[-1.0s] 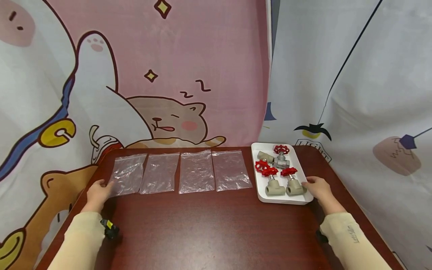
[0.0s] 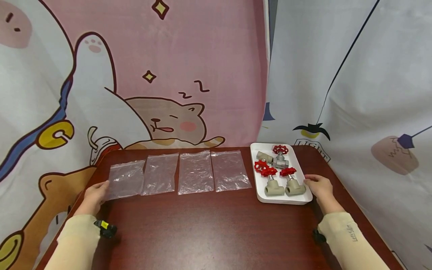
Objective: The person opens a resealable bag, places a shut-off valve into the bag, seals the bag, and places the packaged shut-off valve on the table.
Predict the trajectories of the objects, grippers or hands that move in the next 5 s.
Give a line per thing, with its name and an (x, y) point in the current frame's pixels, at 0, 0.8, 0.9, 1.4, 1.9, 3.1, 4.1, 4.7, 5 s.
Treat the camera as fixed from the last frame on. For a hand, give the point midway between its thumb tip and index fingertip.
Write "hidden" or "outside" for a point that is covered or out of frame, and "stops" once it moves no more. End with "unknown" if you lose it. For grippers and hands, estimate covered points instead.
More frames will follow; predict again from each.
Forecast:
clear resealable plastic bag: (123, 180) (120, 186) (121, 184) (125, 174) (139, 170) (184, 181) (193, 189) (197, 186) (197, 187)
right hand: (312, 180) (312, 180) (312, 180) (312, 180) (312, 180) (246, 173) (224, 184) (224, 185) (220, 186)

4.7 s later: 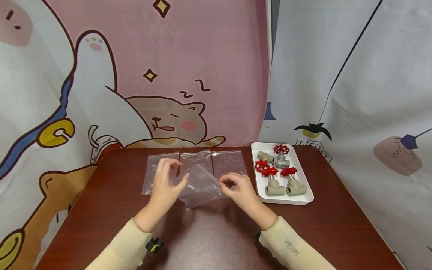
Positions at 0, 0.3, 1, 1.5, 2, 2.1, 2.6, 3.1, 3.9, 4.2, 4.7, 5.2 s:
clear resealable plastic bag: (198, 186) (197, 186) (198, 188) (199, 189) (202, 190) (203, 190) (202, 194) (201, 194) (197, 197) (198, 194) (198, 192) (195, 195)
left hand: (192, 171) (210, 188) (212, 188) (209, 191) (205, 194) (205, 194) (203, 195) (201, 181) (202, 175) (206, 176) (208, 179) (202, 177)
right hand: (224, 184) (221, 185) (214, 189) (215, 190) (222, 186) (222, 185) (227, 183) (222, 184) (222, 184) (217, 185) (206, 193) (213, 188)

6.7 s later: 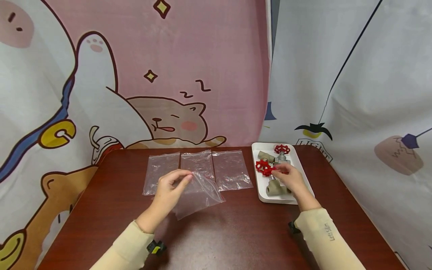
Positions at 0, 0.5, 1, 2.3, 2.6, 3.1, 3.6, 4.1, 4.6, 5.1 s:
beige shut-off valve with red handwheel: (274, 184) (274, 184) (273, 183) (271, 177) (270, 177) (264, 174) (258, 172) (244, 174) (230, 174) (224, 176)
left hand: (196, 177) (196, 177) (197, 178) (196, 178) (196, 178) (195, 177) (196, 175) (199, 171) (203, 169) (202, 169)
right hand: (279, 169) (280, 175) (278, 179) (275, 170) (273, 172) (270, 172) (264, 173) (251, 175) (237, 175) (229, 178)

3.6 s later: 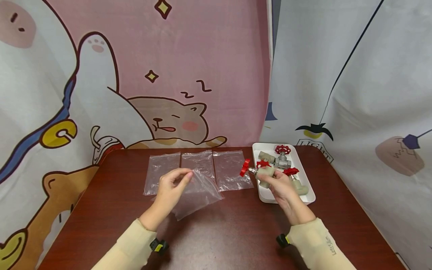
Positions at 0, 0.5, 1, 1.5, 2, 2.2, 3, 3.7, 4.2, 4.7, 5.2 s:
beige shut-off valve with red handwheel: (259, 172) (245, 175) (231, 174) (224, 176) (221, 184) (220, 185) (214, 185) (208, 187) (208, 189) (207, 191) (202, 192)
left hand: (197, 175) (200, 171) (204, 169) (203, 169) (203, 169) (206, 172) (210, 172) (210, 169) (204, 169) (201, 169) (199, 167)
right hand: (264, 173) (251, 175) (237, 175) (230, 179) (226, 184) (225, 185) (218, 184) (209, 186) (213, 189) (213, 191) (220, 193)

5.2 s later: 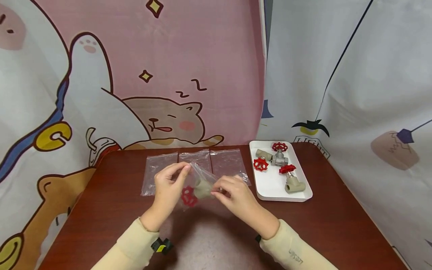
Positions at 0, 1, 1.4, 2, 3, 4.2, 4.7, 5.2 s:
clear resealable plastic bag: (196, 188) (198, 196) (199, 198) stops
beige shut-off valve with red handwheel: (198, 192) (200, 203) stops
left hand: (194, 167) (195, 178) (199, 179) (202, 180) stops
right hand: (216, 193) (221, 193) (222, 191) (217, 186) (210, 185) (223, 188) (230, 191) (230, 191)

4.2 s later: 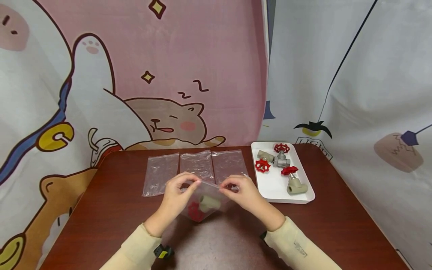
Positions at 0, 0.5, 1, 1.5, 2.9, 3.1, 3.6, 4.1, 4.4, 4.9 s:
clear resealable plastic bag: (203, 201) (203, 201) (203, 201) (203, 201) (203, 200) (203, 200) (204, 199) (207, 199) (199, 195) (173, 178)
beige shut-off valve with red handwheel: (205, 206) (205, 206) (205, 206) (204, 206) (205, 206) (205, 206) (205, 205) (202, 207) (193, 204) (169, 190)
left hand: (205, 182) (206, 182) (206, 182) (204, 181) (201, 184) (199, 195) (196, 198) (197, 196) (189, 191) (161, 177)
right hand: (224, 190) (232, 192) (232, 193) (234, 194) (236, 194) (237, 194) (239, 193) (244, 195) (260, 188) (299, 172)

